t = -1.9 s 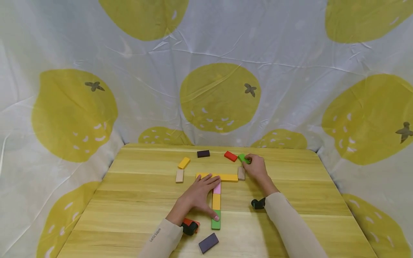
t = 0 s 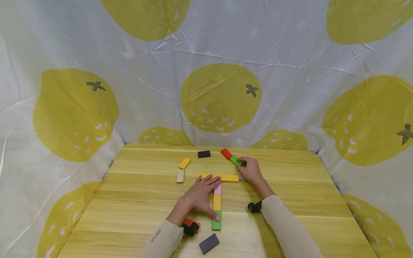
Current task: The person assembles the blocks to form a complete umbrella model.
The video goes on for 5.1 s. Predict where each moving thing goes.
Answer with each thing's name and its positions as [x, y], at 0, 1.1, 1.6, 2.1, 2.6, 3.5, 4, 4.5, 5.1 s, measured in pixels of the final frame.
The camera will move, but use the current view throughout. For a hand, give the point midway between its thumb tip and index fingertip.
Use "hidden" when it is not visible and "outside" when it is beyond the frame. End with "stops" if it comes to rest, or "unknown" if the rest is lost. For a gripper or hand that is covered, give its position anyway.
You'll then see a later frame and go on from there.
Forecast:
right hand: [232, 163] [231, 169] [231, 170] [229, 163] [224, 159] [221, 161] stops

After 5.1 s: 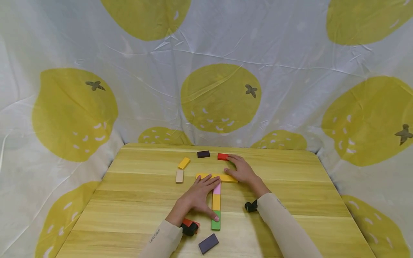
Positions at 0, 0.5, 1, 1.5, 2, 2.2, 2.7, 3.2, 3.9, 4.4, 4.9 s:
right hand: [222, 163] [226, 163] [231, 164] [231, 165] [228, 169] stops

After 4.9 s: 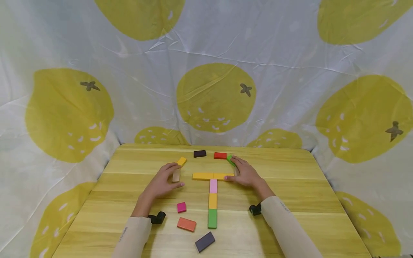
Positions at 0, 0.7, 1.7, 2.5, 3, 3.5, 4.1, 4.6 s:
natural wood block: [176, 176] [179, 179] [189, 172] stops
left hand: [178, 176] [176, 180] [185, 173] [186, 173] [186, 173] [186, 173] [186, 173] [181, 167]

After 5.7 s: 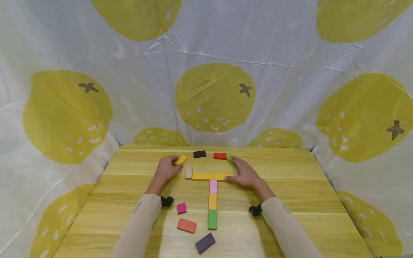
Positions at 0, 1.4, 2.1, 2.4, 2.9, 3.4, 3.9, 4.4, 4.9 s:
short yellow block: [181, 160] [193, 159] [197, 159] stops
left hand: [177, 162] [189, 161] [193, 161] [192, 161] [188, 162] [185, 171] [186, 170] [187, 168] [191, 158]

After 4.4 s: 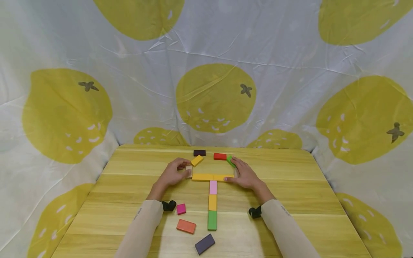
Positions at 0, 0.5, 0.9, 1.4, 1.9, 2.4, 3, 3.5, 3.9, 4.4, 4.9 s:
black block: [199, 153] [199, 153] [199, 153] [199, 153] [199, 153] [199, 153] [200, 153] [203, 151] [206, 152] [208, 153] hidden
left hand: [187, 168] [191, 158] [190, 159] [190, 160] [189, 160] [189, 160] [194, 157] [200, 161] [204, 161] [205, 163] unknown

